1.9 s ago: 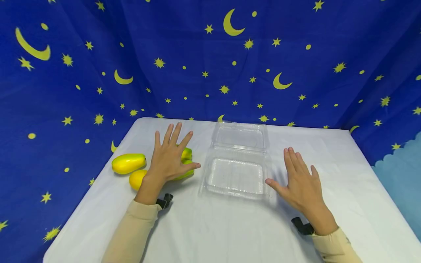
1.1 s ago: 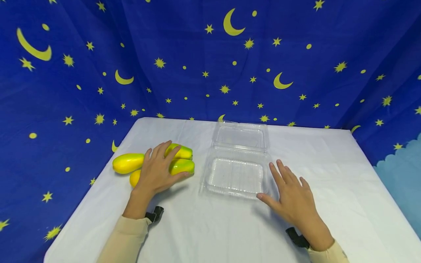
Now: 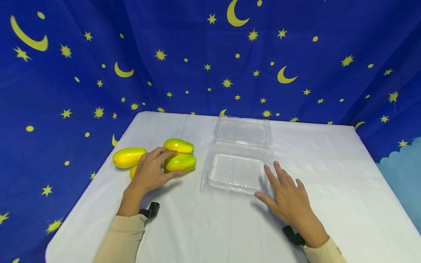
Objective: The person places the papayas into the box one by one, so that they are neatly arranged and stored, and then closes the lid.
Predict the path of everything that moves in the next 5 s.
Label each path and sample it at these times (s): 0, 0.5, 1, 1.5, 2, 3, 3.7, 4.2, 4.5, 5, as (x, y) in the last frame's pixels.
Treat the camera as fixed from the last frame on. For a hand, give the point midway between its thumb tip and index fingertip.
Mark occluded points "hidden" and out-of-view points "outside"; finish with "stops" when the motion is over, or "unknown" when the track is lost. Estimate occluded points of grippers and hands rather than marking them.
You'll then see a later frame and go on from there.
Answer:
green-yellow papaya: (180, 163) (180, 162) (181, 163) (185, 157) (186, 152) (217, 145) (240, 159) (250, 165) (255, 171) (256, 175)
left hand: (177, 163) (176, 164) (176, 164) (179, 159) (180, 154) (210, 145) (233, 158) (243, 163) (248, 169) (250, 174)

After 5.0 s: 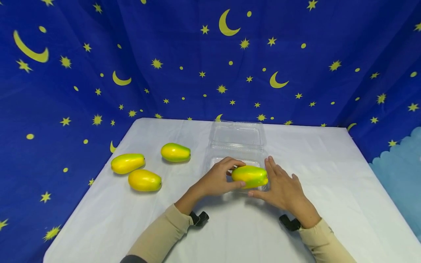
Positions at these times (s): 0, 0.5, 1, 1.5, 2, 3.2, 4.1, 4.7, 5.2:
left hand: (245, 175) (246, 178) (246, 178) (245, 174) (233, 158) (191, 136) (178, 144) (180, 150) (179, 152)

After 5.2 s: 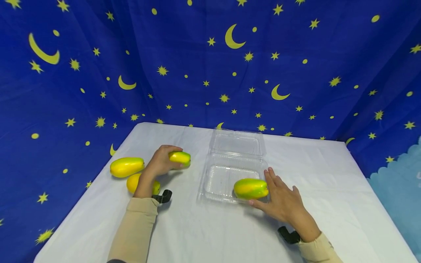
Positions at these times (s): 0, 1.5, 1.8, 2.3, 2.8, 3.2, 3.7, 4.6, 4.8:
green-yellow papaya: (178, 159) (178, 148) (180, 143) (189, 139) (210, 138) (225, 140) (240, 149) (251, 163) (251, 165)
left hand: (180, 158) (177, 145) (178, 141) (187, 137) (208, 137) (224, 138) (239, 148) (250, 162) (250, 164)

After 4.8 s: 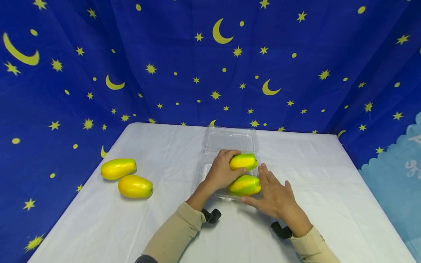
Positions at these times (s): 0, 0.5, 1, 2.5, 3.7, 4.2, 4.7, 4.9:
left hand: (242, 161) (243, 162) (241, 162) (223, 150) (151, 158) (146, 167) (144, 178) (144, 180)

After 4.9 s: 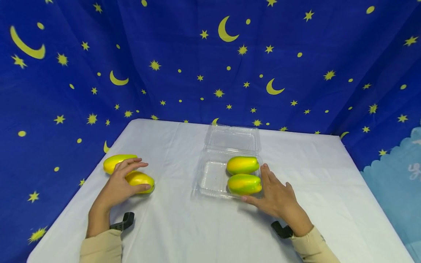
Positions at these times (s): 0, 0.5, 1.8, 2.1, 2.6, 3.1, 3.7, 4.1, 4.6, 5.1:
yellow papaya: (140, 183) (140, 183) (152, 170) (155, 162) (170, 147) (190, 140) (212, 146) (217, 151) (221, 156) (221, 158)
left hand: (147, 176) (146, 180) (155, 168) (157, 160) (172, 145) (192, 139) (215, 144) (220, 149) (223, 156) (224, 158)

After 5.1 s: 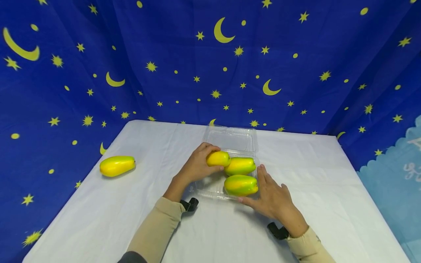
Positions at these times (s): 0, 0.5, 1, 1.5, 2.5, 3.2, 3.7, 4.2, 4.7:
left hand: (221, 159) (220, 159) (218, 161) (219, 158) (178, 131) (154, 140) (132, 145) (122, 153) (120, 158)

